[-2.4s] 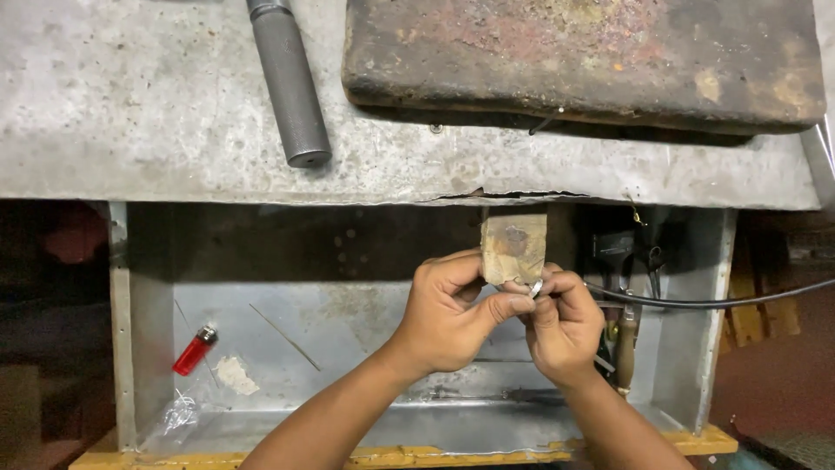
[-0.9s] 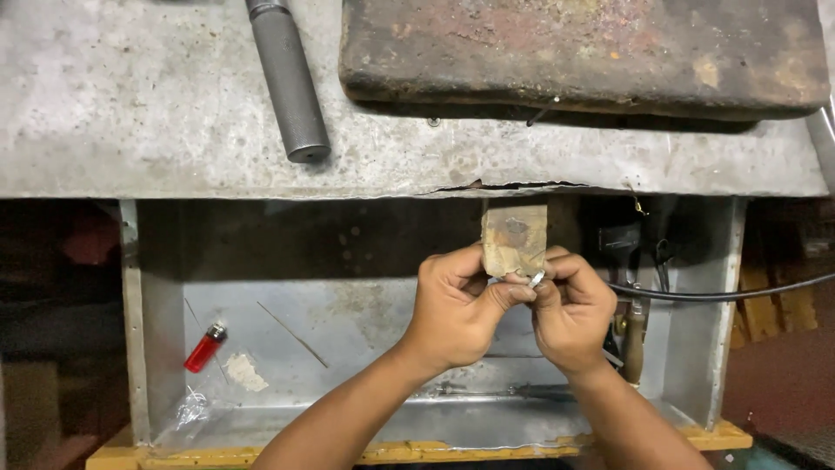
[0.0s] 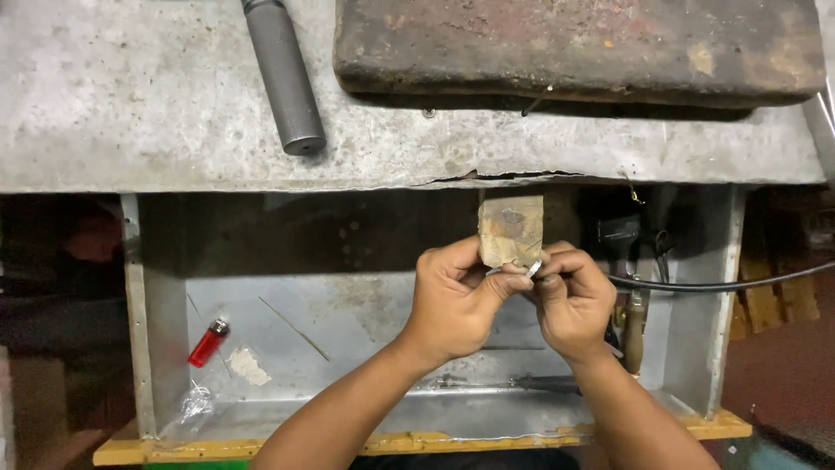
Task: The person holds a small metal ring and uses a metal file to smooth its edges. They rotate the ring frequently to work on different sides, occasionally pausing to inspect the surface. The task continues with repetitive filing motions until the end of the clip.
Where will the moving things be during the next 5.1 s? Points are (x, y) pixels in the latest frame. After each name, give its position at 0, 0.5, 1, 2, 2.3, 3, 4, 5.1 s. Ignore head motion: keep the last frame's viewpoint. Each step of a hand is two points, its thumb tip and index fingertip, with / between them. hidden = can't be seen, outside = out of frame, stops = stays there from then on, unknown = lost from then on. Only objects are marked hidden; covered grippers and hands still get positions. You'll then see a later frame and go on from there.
right hand: (548, 272)/(540, 279) (539, 266)/(533, 276) (536, 264)/(535, 274) (550, 269)/(544, 275) (539, 269)/(535, 273) (549, 265)/(539, 269) (565, 279)/(558, 283) (557, 274)/(552, 278)

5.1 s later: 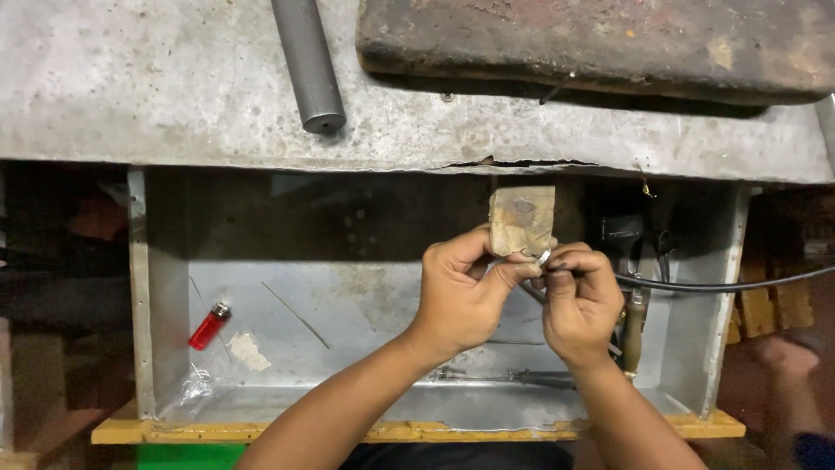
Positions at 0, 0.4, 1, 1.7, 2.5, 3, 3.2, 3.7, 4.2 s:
small silver ring: (543, 257) (543, 259) (546, 260) (553, 272) (546, 260) stops
short thin needle file: (569, 268) (577, 267) (590, 266) (600, 267) hidden hidden hidden hidden (571, 269)
left hand: (548, 263)/(529, 269) (543, 256)/(527, 264) (545, 267)/(525, 268) (564, 283)/(550, 269) (547, 264)/(533, 262) (543, 257)/(531, 258) stops
right hand: (564, 266)/(558, 270) (544, 261)/(541, 269) (584, 261)/(572, 264) (587, 266)/(569, 263) (535, 262)/(536, 269) (544, 259)/(542, 262) (545, 258)/(542, 262) (543, 259)/(540, 266) (556, 260)/(552, 264)

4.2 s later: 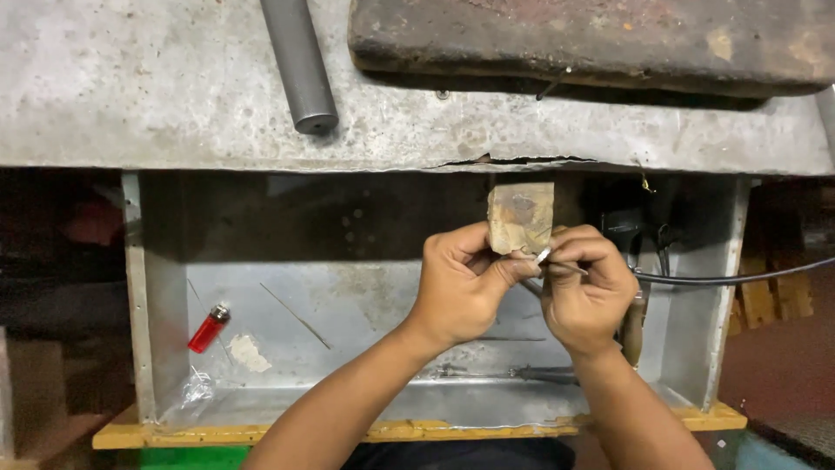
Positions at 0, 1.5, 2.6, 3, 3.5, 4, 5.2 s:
small silver ring: (541, 256) (541, 259) (510, 273) (507, 264) (513, 270) (517, 269) (520, 271)
short thin needle file: (570, 268) hidden (542, 267) (534, 287) (523, 298) (522, 302) (528, 298)
left hand: (545, 255)/(529, 259) (543, 254)/(527, 261) (504, 282)/(501, 274) (505, 272)/(494, 263) (515, 278)/(503, 270) (521, 278)/(501, 281) (519, 279)/(501, 286)
right hand: (555, 259)/(551, 263) (543, 254)/(540, 262) (562, 288)/(568, 273) (540, 325)/(558, 307) (533, 338)/(545, 319) (533, 337)/(544, 329) (541, 326)/(547, 329)

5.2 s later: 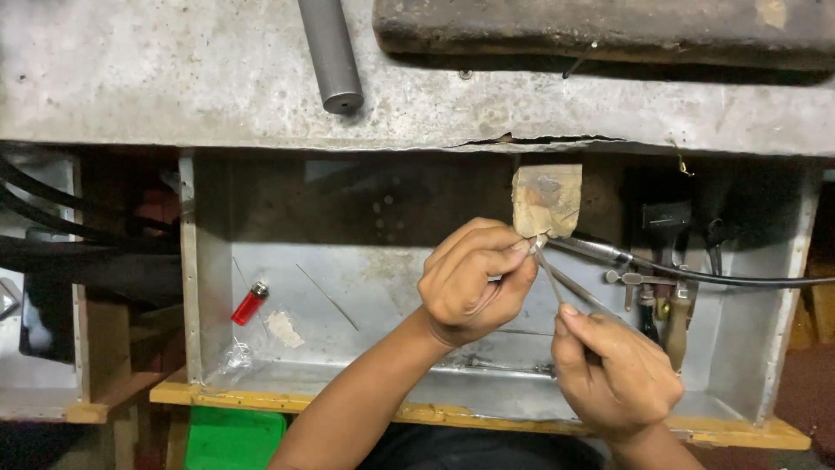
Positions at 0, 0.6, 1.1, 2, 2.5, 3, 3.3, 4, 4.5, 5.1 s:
short thin needle file: (551, 278) (543, 261) (567, 293) (553, 286) (531, 238) (529, 237) (600, 302) (563, 257) (545, 260) (549, 286)
left hand: (535, 251)/(517, 260) (536, 252)/(517, 260) (537, 249)/(515, 260) (534, 251)/(517, 258) (534, 252)/(515, 258) (535, 252)/(514, 261) (536, 250)/(511, 260) (525, 247)/(515, 235) (530, 250)/(519, 244) (537, 248)/(518, 260)
right hand: (563, 307)/(569, 311) (558, 294)/(562, 294) (583, 328)/(589, 328) (572, 318)/(569, 318) (549, 279)/(555, 278) (548, 281)/(555, 279) (615, 336)/(620, 336) (574, 294)/(579, 289) (562, 306)/(563, 290) (565, 320)/(565, 320)

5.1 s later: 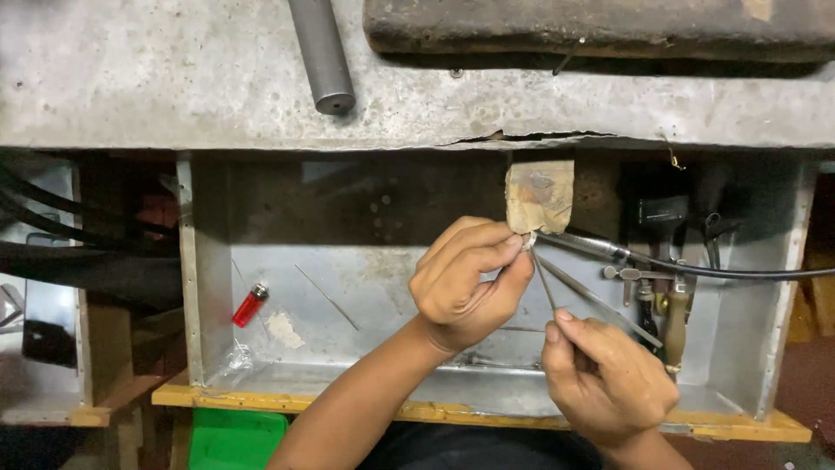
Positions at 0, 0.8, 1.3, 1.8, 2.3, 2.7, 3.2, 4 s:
short thin needle file: (544, 282) (547, 274) (546, 272) (546, 273) (551, 284) (552, 284) (538, 255) (539, 260)
right hand: (561, 315)/(561, 316) (562, 309)/(556, 309) (560, 306)/(558, 307) (562, 302)/(558, 308) (568, 317)/(565, 317) (569, 320)/(565, 322) (557, 291)/(551, 297) (558, 297)/(554, 302)

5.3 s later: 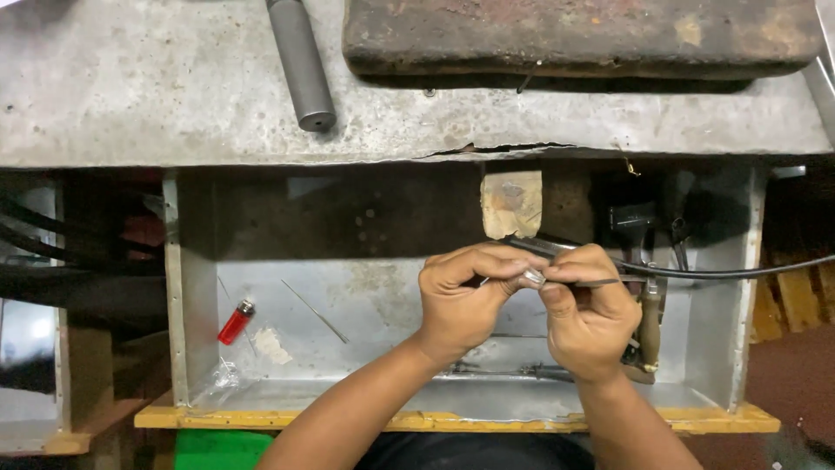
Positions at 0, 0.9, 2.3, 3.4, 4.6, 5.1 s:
small silver ring: (534, 277) (536, 279) (556, 290) (488, 244) (488, 240) (489, 236)
short thin needle file: (587, 283) hidden hidden (491, 350) stops
long flat metal file: hidden hidden hidden (557, 297) (527, 288) (571, 217)
left hand: (547, 274)/(534, 274) (532, 274)/(538, 263) (554, 292)/(548, 283) (486, 249)/(479, 241) (482, 233)/(470, 253) (483, 228)/(474, 245)
right hand: (548, 278)/(548, 274) (542, 277)/(541, 285) (576, 279)/(566, 290) (550, 327)/(550, 305) (536, 350)/(535, 334) (574, 293)/(579, 273)

